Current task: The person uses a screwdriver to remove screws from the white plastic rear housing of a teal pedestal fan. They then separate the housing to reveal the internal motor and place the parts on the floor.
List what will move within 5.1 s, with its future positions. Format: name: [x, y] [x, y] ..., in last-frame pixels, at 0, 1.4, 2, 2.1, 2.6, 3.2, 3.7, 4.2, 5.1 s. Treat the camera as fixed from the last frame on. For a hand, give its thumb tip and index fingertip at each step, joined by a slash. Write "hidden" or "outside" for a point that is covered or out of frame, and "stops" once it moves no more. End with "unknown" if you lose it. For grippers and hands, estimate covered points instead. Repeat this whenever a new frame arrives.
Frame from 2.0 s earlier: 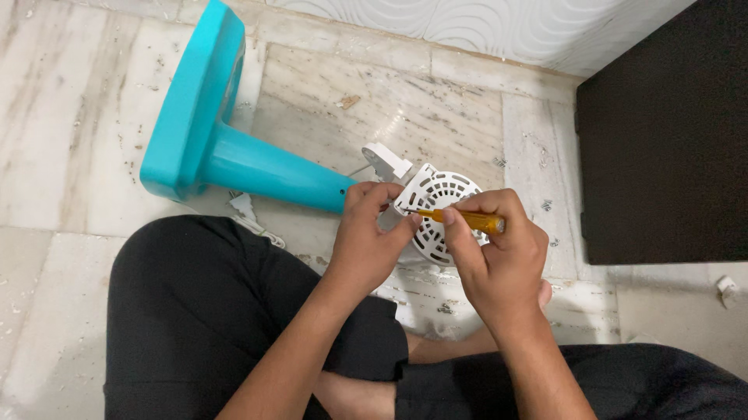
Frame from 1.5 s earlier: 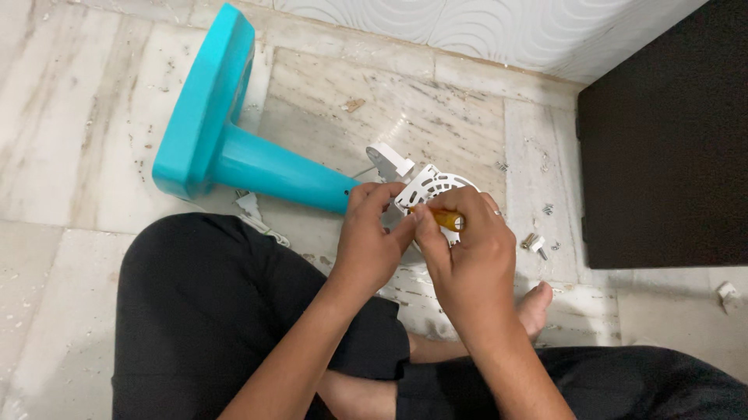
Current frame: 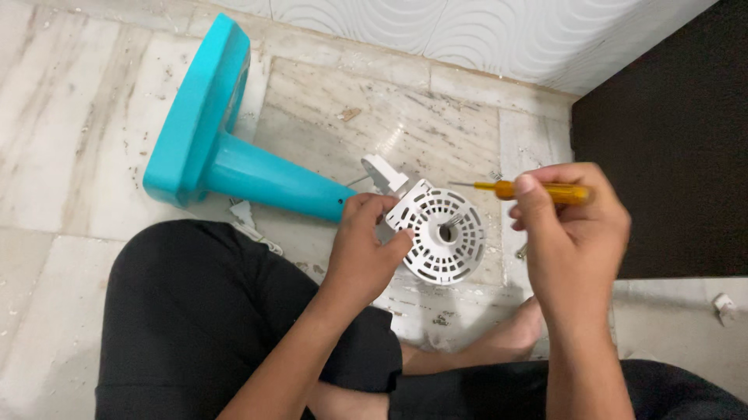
yellow-handled screwdriver: [524, 190] [551, 216] [506, 237] [511, 234] [491, 242] [565, 228] [538, 228] [581, 221] [499, 247]
left hand: [407, 232]/[398, 207] [401, 224]/[397, 203] [413, 214]/[398, 205] [415, 213]/[398, 205] [414, 212]/[401, 204] [412, 212]/[403, 202] [411, 210]/[404, 200] [410, 210]/[403, 192] [420, 243]/[415, 195]
right hand: [525, 180]/[529, 181] [553, 191]/[553, 200] [491, 219]/[504, 234] [497, 214]/[506, 228] [464, 228]/[479, 243] [563, 204]/[563, 216] [528, 210]/[533, 215] [581, 202]/[580, 199] [454, 258]/[467, 203]

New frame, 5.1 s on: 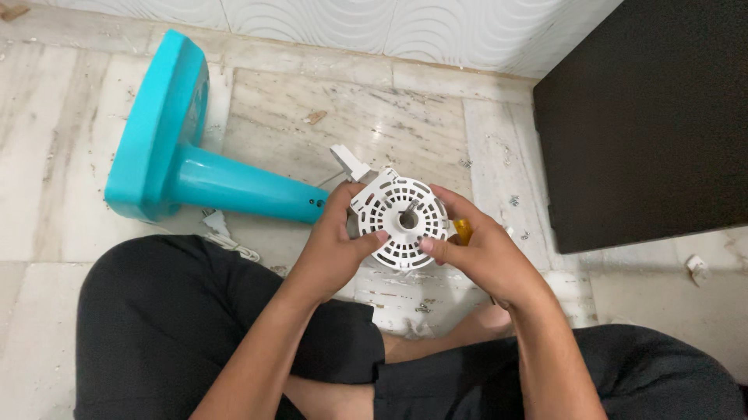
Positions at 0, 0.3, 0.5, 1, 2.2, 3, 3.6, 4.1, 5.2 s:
yellow-handled screwdriver: [462, 232] [445, 237] [445, 238] [444, 241] [439, 240] [435, 241] [431, 241] [425, 242] [440, 235]
round white slotted motor cover: [402, 222] [402, 221] [403, 220] [399, 216] [396, 209] [392, 209] [391, 210] [385, 209] [393, 209]
left hand: [386, 237]/[377, 190] [388, 237]/[379, 198] [388, 236]/[376, 196] [385, 231]/[370, 190] [375, 208]/[366, 186] [361, 197]/[349, 190] [366, 203]/[352, 193] [358, 198]/[349, 184] [358, 200]/[358, 202]
right hand: [418, 248]/[428, 193] [398, 280]/[426, 193] [400, 279]/[427, 194] [389, 267]/[447, 177] [381, 259]/[431, 181] [379, 263]/[426, 181] [380, 258]/[434, 179] [373, 256]/[418, 182] [384, 250]/[416, 184]

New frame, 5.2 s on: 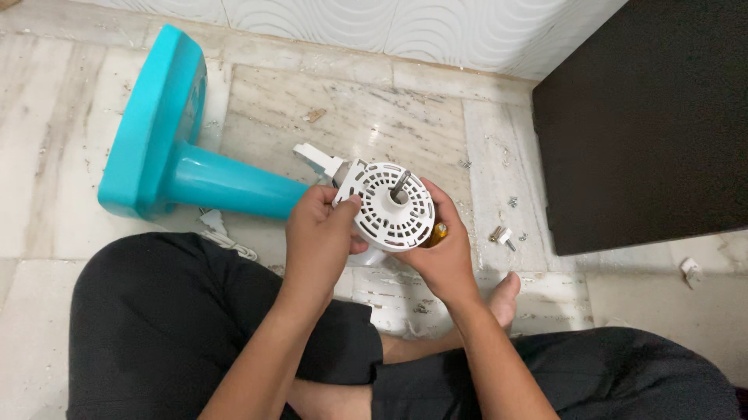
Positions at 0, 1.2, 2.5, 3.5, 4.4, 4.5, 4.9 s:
yellow-handled screwdriver: [439, 232] [443, 218] [456, 217] [540, 222] [424, 170] [424, 169] [464, 185]
round white slotted motor cover: [392, 205] [393, 188] [383, 186] [509, 146] [386, 127] [386, 125] [395, 129]
white cylindrical motor housing: [376, 250] [394, 217] stops
left hand: [356, 196]/[356, 198] [388, 199]/[364, 222] [358, 192]/[368, 197] [357, 193]/[356, 180] [370, 163]/[363, 151] [371, 166]/[363, 156] [354, 162]/[367, 163]
right hand: [382, 247]/[416, 180] [412, 206]/[417, 180] [419, 191]/[430, 157] [534, 178]/[545, 163] [417, 145]/[421, 135] [419, 141]/[423, 130] [469, 146]/[454, 143]

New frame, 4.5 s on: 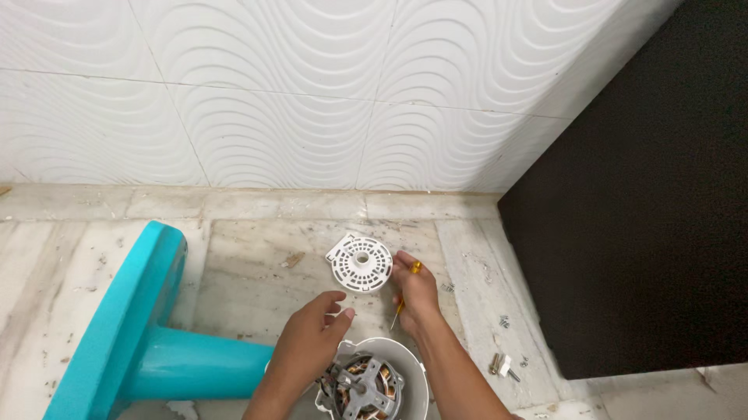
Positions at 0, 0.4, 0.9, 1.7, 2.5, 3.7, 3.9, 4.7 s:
yellow-handled screwdriver: [406, 293] [445, 312] [472, 381] [463, 415] [441, 392] hidden hidden outside
white cylindrical motor housing: [376, 383] [376, 383] [371, 389] outside outside outside outside outside
metal fan motor with shaft: [366, 387] [366, 387] [368, 393] outside outside outside outside outside
teal fan base and column: [145, 338] [145, 338] [145, 338] [146, 391] outside outside stops
left hand: [350, 312]/[343, 298] [331, 317]/[345, 310] [353, 368]/[351, 351] outside outside outside outside outside
right hand: [396, 268]/[399, 254] [442, 274]/[428, 269] [489, 332]/[455, 331] outside/[439, 411] [426, 406]/[424, 377] outside/[435, 411] outside/[438, 416] [448, 384]/[409, 392]

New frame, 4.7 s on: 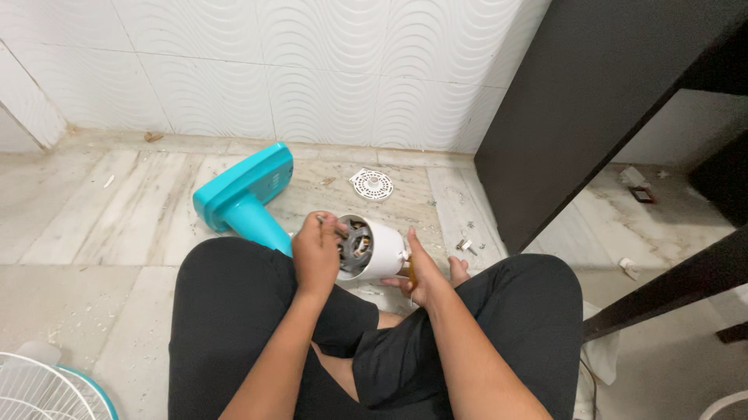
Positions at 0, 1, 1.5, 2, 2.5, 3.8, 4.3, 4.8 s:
yellow-handled screwdriver: [411, 274] [396, 267] [403, 261] [407, 261] [415, 260] [408, 252] [413, 248] [428, 227]
white cylindrical motor housing: [372, 249] [342, 242] [355, 234] [366, 238] [373, 237] [355, 232] [362, 230] [364, 226]
metal fan motor with shaft: [354, 245] [308, 243] [324, 235] [338, 234] [349, 238] [321, 236] stops
left hand: [332, 216]/[335, 222] [281, 221]/[293, 223] [323, 232]/[314, 212] [357, 244]/[318, 217] [328, 228]/[333, 227] [290, 220]/[305, 217] [281, 221]/[296, 223] [277, 223]/[294, 227]
right hand: [412, 229]/[393, 253] [380, 247]/[378, 225] [398, 227]/[387, 226] [415, 216]/[386, 235] [417, 220]/[398, 234] [394, 226]/[395, 221] [401, 221]/[403, 220] [402, 221]/[417, 210]

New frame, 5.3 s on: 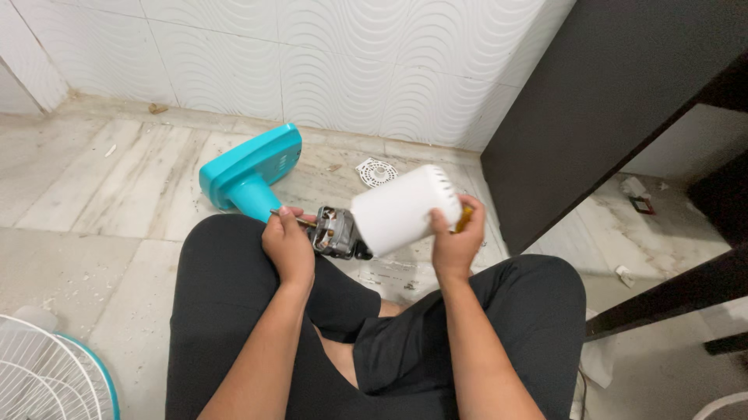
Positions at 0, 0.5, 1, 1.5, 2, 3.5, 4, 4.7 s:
yellow-handled screwdriver: [464, 219] [428, 257] [417, 248] [405, 240] [402, 258] [406, 265] [424, 251] [418, 247]
white cylindrical motor housing: [406, 210] [397, 213] [370, 176] stops
metal fan motor with shaft: [337, 233] [336, 246] [335, 245] [335, 243] [360, 243] [369, 250] stops
left hand: [284, 208]/[303, 213] [275, 212]/[295, 215] [270, 213]/[291, 215] [274, 213]/[292, 214] [328, 216]/[341, 213] [353, 228]/[351, 223] [339, 228]/[337, 221] [366, 253]/[361, 225]
right hand: [435, 208]/[456, 199] [441, 217]/[417, 232] [415, 247]/[409, 252] [390, 245]/[389, 242] [376, 260]/[383, 249] [393, 273]/[396, 266] [409, 253]/[409, 254] [404, 245]/[403, 247]

